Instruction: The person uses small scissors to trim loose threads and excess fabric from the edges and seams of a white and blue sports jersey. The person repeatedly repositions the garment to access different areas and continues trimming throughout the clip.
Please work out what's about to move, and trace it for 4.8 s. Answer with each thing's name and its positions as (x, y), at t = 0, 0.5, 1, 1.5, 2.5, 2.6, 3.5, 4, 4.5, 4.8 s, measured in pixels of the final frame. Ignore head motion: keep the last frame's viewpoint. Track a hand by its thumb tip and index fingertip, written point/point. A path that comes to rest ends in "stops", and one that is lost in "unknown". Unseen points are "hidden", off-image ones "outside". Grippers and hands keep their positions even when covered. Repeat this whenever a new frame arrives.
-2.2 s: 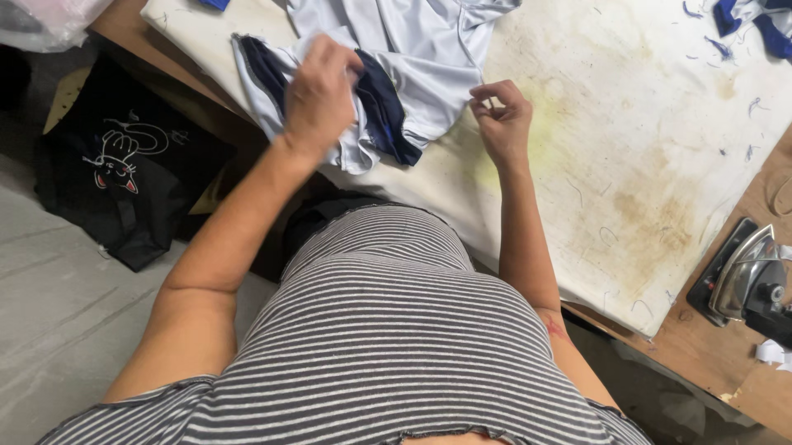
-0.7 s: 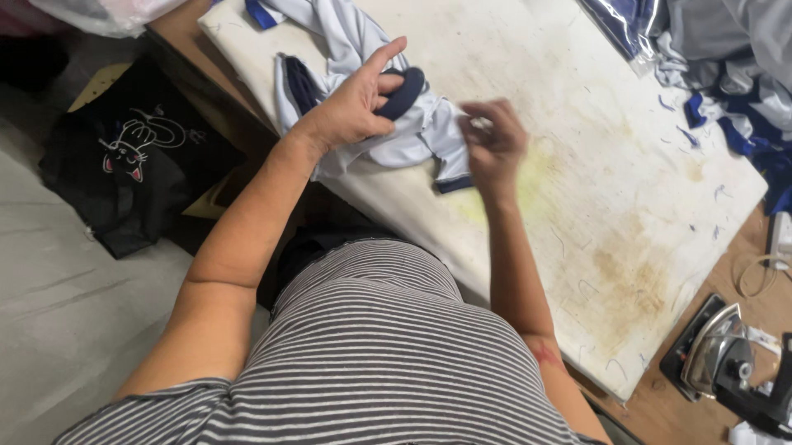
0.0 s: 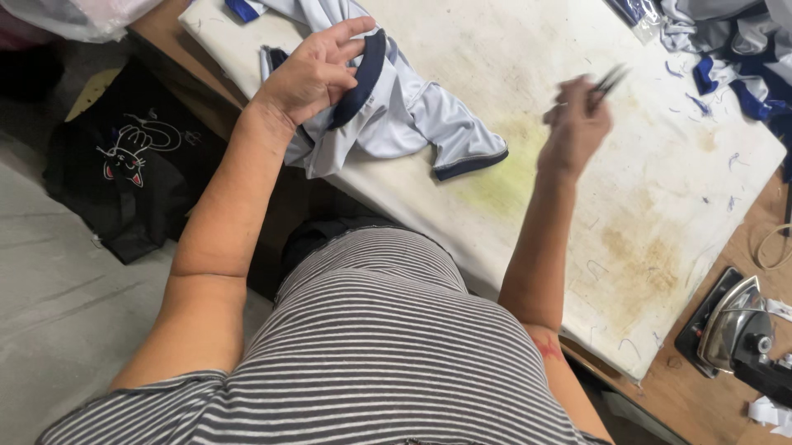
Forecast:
white and blue sports jersey: (377, 93) (358, 54) (342, 36) (351, 35) (357, 36) (358, 40) (351, 44) (352, 41) (358, 47) (358, 45)
small thread scissors: (603, 89) (415, 78) (408, 77) (429, 74) (394, 86) (398, 88) (399, 102) (411, 79) (422, 95) (415, 65)
left hand: (352, 80)/(372, 23) (367, 88)/(384, 7) (370, 77)/(373, 10) (395, 90)/(392, 64) (378, 82)/(390, 66) (380, 83)/(392, 66) (365, 115)/(388, 64) (373, 88)/(374, 84) (387, 97)/(385, 88) (389, 101)/(390, 91)
right hand: (584, 75)/(568, 89) (391, 67)/(399, 75) (385, 86)/(387, 89) (393, 85)/(414, 68) (392, 89)/(402, 94) (399, 87)/(407, 92) (375, 110)/(382, 83) (389, 94)/(389, 85) (394, 90)/(398, 81) (387, 77)/(392, 79)

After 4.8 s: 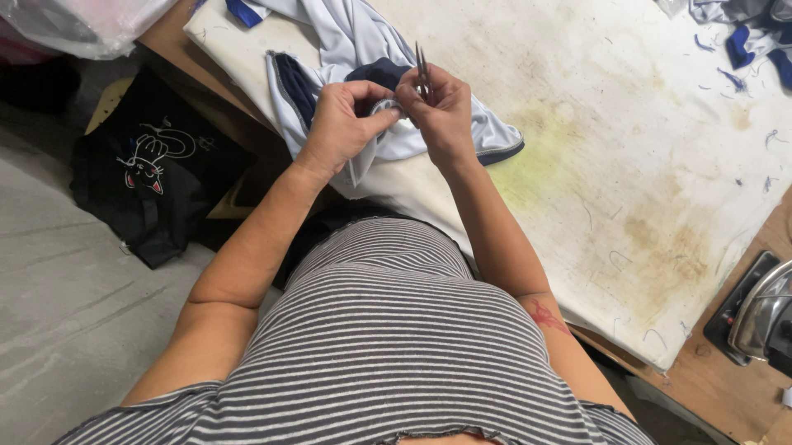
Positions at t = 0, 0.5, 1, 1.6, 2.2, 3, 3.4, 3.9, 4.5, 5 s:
white and blue sports jersey: (365, 59) (365, 57) (368, 49) (368, 48) (368, 49) (377, 52) (379, 49) (378, 47) (379, 99) (371, 90)
small thread scissors: (423, 74) (434, 59) (404, 95) (420, 95) (406, 92) (453, 96) (409, 101) (411, 99) (519, 116) (504, 149)
left hand: (399, 113)/(399, 102) (390, 109)/(401, 91) (388, 99)/(399, 76) (386, 96)/(393, 69) (389, 96)/(394, 65) (385, 103)/(379, 64) (391, 98)/(384, 58) (385, 97)/(382, 56) (303, 72)/(274, 10) (452, 165)/(457, 147)
right hand: (396, 89)/(401, 90) (417, 67)/(414, 73) (407, 92)/(416, 110) (420, 93)/(420, 106) (410, 96)/(413, 104) (455, 80)/(436, 94) (420, 96)/(416, 129) (421, 95)/(417, 121) (501, 115)/(515, 114) (495, 147)/(509, 153)

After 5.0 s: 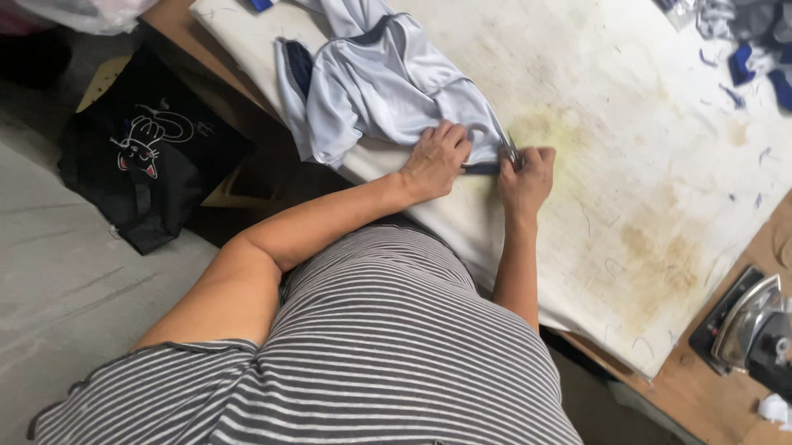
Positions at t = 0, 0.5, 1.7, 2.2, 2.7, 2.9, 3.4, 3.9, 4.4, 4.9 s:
white and blue sports jersey: (384, 84) (376, 93) (395, 98) (394, 96) (382, 94) (381, 84) (373, 62) (360, 66) stops
small thread scissors: (512, 152) (516, 179) (509, 163) (483, 153) (458, 141) (475, 111) (487, 87) (503, 100) (519, 96) (477, 111)
left hand: (462, 165)/(470, 147) (466, 154)/(465, 121) (385, 89)/(402, 70) (414, 68)/(408, 72) (408, 46)/(392, 63) (409, 44)/(394, 53) (406, 61)/(397, 64) (460, 101)/(458, 96) stops
right hand: (504, 149)/(518, 156) (505, 166)/(508, 165) (494, 159)/(496, 156) (466, 151)/(472, 141) (446, 130)/(456, 123) (456, 108)/(453, 113) (470, 91)/(466, 98) (478, 106)/(477, 101) (505, 87)/(502, 98) (480, 107)/(483, 123)

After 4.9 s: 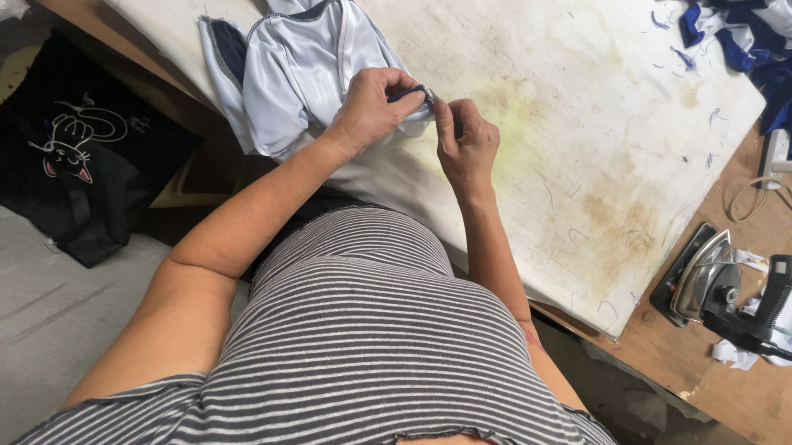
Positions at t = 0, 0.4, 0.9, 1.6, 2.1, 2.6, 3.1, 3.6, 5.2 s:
white and blue sports jersey: (316, 68) (314, 66) (312, 60) (311, 65) (330, 62) (319, 49) (338, 27) (339, 33) (416, 62)
small thread scissors: (437, 106) (441, 102) (442, 104) (435, 106) (524, 126) (388, 105) (339, 27) (358, 34) (582, 173)
left hand: (422, 95)/(421, 96) (423, 95)/(422, 89) (423, 94)/(424, 86) (418, 97)/(421, 93) (257, 30)/(280, 19) (237, 2)/outside (318, 29)/(322, 10) (325, 36)/(329, 23) outside
right hand: (440, 102)/(445, 118) (446, 99)/(445, 114) (450, 100)/(440, 116) (445, 103)/(440, 118) (507, 119)/(509, 119) (372, 102)/(373, 78) (334, 35)/(353, 28) (359, 34)/(376, 30) (586, 180)/(580, 155)

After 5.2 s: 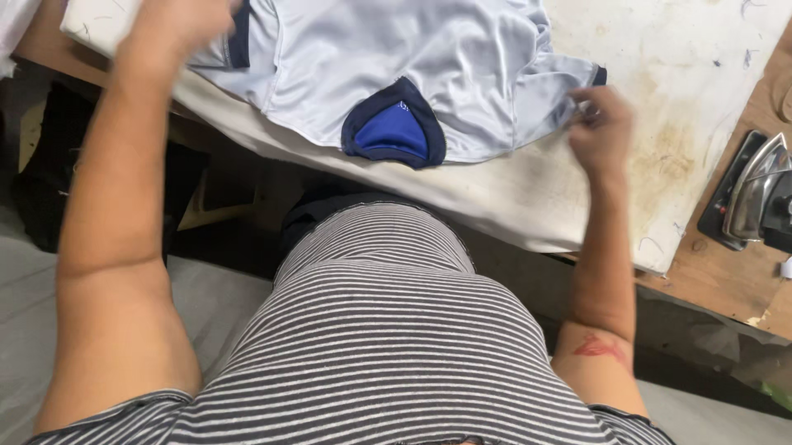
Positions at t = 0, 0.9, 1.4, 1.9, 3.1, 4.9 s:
white and blue sports jersey: (402, 49) (402, 56) (391, 50) (388, 49) (399, 36) (404, 80)
small thread scissors: (579, 111) (463, 105) (430, 78) (433, 51) (477, 41) (547, 115)
left hand: (248, 24)/(259, 2) (396, 103)/(392, 95) (399, 87)/(397, 81) (396, 101)/(393, 96) (402, 71)/(404, 67) (282, 65)/(289, 49)
right hand: (585, 117)/(574, 95) (438, 104)/(438, 100) (405, 88)/(407, 83) (416, 71)/(419, 75) (449, 40)/(442, 50) (533, 111)/(550, 119)

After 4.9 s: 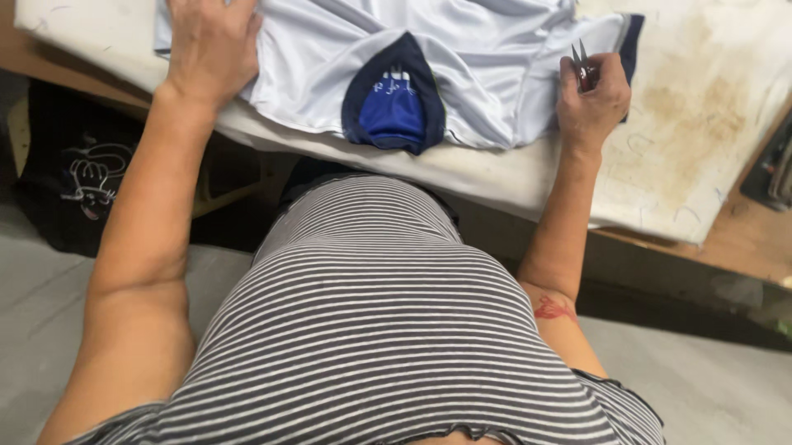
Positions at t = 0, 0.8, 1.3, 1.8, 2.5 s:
white and blue sports jersey: (408, 37) (399, 40) (401, 25) (408, 19) (406, 8)
small thread scissors: (583, 67) (559, 96) (457, 23) (429, 51) (423, 56)
left hand: (258, 28)/(264, 6) (283, 40)/(278, 39) (407, 44)/(397, 37) (388, 31)/(386, 36) (396, 49)/(395, 47)
right hand: (565, 62)/(586, 72) (555, 96)/(559, 93) (454, 28)/(451, 35) (424, 58)/(443, 53) (420, 60)/(437, 59)

